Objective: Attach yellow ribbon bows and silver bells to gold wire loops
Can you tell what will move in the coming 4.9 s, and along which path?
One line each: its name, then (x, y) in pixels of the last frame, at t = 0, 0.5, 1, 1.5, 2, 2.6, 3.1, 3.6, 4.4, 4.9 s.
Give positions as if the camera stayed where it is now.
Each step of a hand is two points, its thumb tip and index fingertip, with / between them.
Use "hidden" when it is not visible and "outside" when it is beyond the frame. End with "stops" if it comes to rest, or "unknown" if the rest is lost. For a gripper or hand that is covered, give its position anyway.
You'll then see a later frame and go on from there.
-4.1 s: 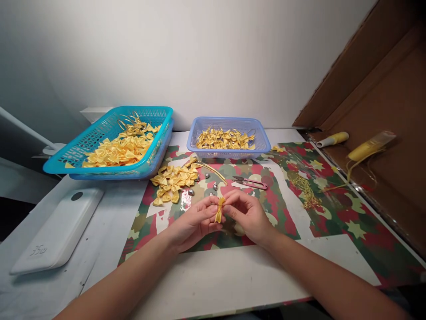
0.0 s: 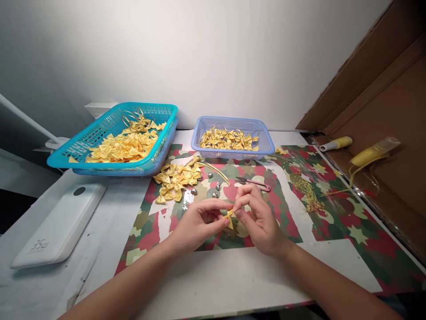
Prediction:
yellow ribbon bow: (229, 218) (227, 220) (231, 215) (229, 213) (228, 213) (229, 224) (231, 230) (236, 238) (232, 222) (233, 229)
thin gold wire loop: hidden hidden (240, 202) (234, 214) (236, 217) (242, 210) (241, 210) (245, 213) (239, 207) (241, 212)
left hand: (233, 220)/(236, 211) (231, 218)/(235, 209) (227, 216)/(237, 209) (231, 214)/(234, 206) (226, 214)/(232, 206) (231, 224)/(237, 219) (232, 231)/(239, 231) (239, 243)/(244, 235) (237, 225)/(238, 223) (238, 232)/(233, 232)
right hand: (236, 209)/(234, 215) (229, 210)/(226, 216) (248, 195)/(246, 204) (246, 211)/(244, 218) (253, 211)/(251, 217) (266, 185)/(265, 192) (254, 180)/(256, 187) (259, 182)/(259, 189) (255, 180)/(258, 186) (251, 182)/(255, 188)

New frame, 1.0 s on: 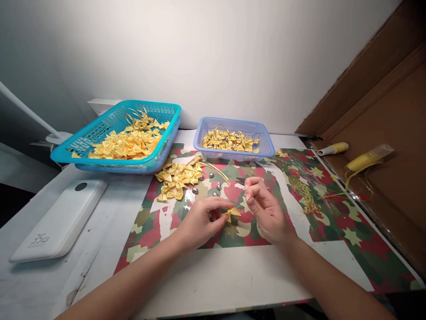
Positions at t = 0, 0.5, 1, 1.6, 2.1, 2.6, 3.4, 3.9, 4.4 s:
yellow ribbon bow: (232, 214) (230, 212) (228, 212) (230, 223) (232, 228) (236, 237) (232, 221) (233, 227) (237, 236)
thin gold wire loop: (241, 201) (236, 213) (238, 215) (243, 209) (242, 210) (246, 212) (240, 206) (241, 211) (244, 212)
left hand: (227, 215)/(237, 209) (232, 213)/(234, 206) (226, 213)/(232, 206) (231, 223)/(237, 218) (233, 229)/(240, 230) (239, 241)/(243, 234) (237, 224)/(238, 222) (238, 231)/(233, 230) (233, 235)/(238, 238)
right hand: (249, 195)/(247, 203) (247, 210)/(245, 217) (254, 210)/(252, 215) (266, 185)/(265, 192) (255, 180)/(257, 187) (260, 182)/(259, 189) (255, 180)/(259, 187) stops

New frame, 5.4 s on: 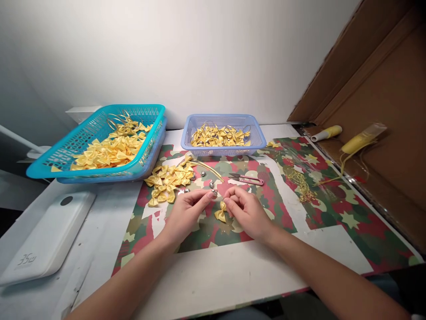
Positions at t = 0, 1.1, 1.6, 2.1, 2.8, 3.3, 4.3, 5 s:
small silver bell: (214, 194) (216, 193) (217, 195) (218, 196) (216, 202) (212, 205) stops
thin gold wire loop: (223, 199) (222, 198) (222, 199) (221, 201) (220, 206) (218, 209) hidden hidden
left hand: (216, 193)/(218, 198) (218, 195)/(219, 195) (218, 197)/(218, 194) (217, 195)/(218, 194) (219, 202)/(216, 198) (217, 205)/(213, 203) (222, 215)/(221, 205) (217, 214)/(216, 204)
right hand: (224, 198)/(226, 204) (224, 202)/(226, 207) (224, 201)/(226, 207) (223, 202)/(225, 208) (220, 205)/(223, 213) (219, 208)/(222, 215) (222, 209)/(223, 217) (223, 210)/(224, 217)

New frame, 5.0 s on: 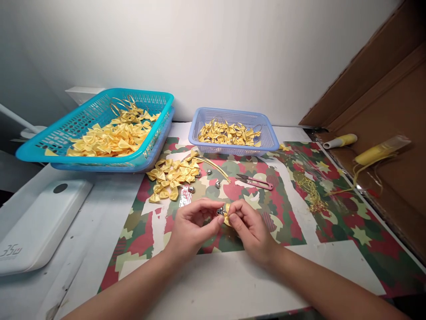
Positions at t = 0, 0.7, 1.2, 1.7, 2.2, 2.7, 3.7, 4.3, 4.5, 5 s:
yellow ribbon bow: (227, 215) (230, 214) (231, 221) (229, 221) (229, 222) (228, 221) (228, 218) (229, 218) (229, 217) (250, 201)
left hand: (224, 218)/(225, 208) (224, 209)/(227, 204) (230, 215)/(234, 206) (227, 208)/(233, 215) (227, 205)/(229, 222) (230, 209)/(231, 225) (226, 206)/(224, 211) (226, 207)/(223, 214) (225, 212)/(224, 217) (226, 204)/(226, 205)
right hand: (230, 214)/(230, 222) (232, 213)/(234, 211) (236, 212)/(229, 214) (235, 209)/(231, 213) (231, 212)/(229, 213) (229, 212)/(228, 215) (229, 212)/(227, 215) (229, 212)/(228, 218) (229, 213)/(229, 220) (251, 186)/(254, 181)

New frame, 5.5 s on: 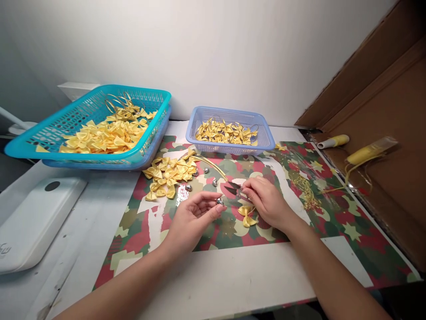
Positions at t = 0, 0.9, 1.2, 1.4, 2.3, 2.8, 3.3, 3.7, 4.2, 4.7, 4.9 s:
pink thread snips: (240, 192) (235, 199) (235, 200) (235, 201) (238, 201) (236, 199) (234, 204) stops
left hand: (226, 205)/(222, 198) (221, 202)/(220, 195) (221, 204)/(221, 196) (219, 203)/(222, 196) (214, 204)/(215, 196) (217, 202)/(212, 198) (215, 203)/(210, 201) (215, 204)/(210, 206) (213, 205)/(209, 209) (215, 204)/(209, 209) (218, 204)/(210, 208)
right hand: (244, 187)/(246, 198) (242, 194)/(243, 203) (243, 194)/(244, 205) (242, 194)/(243, 206) (243, 195)/(244, 208) (236, 192)/(239, 203) (227, 210)/(225, 204) (230, 209)/(234, 215) (230, 209)/(234, 217) stops

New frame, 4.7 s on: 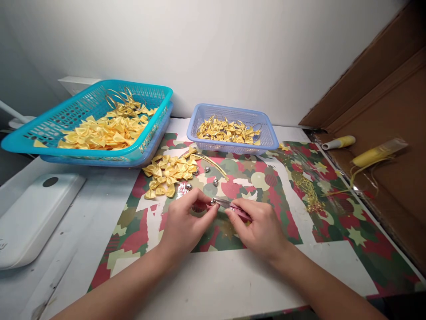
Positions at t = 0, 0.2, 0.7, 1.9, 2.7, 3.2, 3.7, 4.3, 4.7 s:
yellow ribbon bow: hidden hidden hidden (263, 214) (262, 197) (248, 205) (245, 214) (241, 224) (239, 230)
small silver bell: (214, 202) (213, 201) (212, 199) (213, 200) hidden hidden (198, 220) (224, 206) (215, 234)
pink thread snips: (234, 208) (234, 208) (235, 207) (250, 194) (247, 187) stops
right hand: (230, 210)/(234, 220) (231, 211)/(234, 220) (231, 209)/(236, 219) (261, 179)/(252, 178) (283, 174)/(278, 180) (249, 190)/(244, 197) (235, 203)/(233, 210) (233, 209)/(231, 218) (233, 207)/(229, 212)

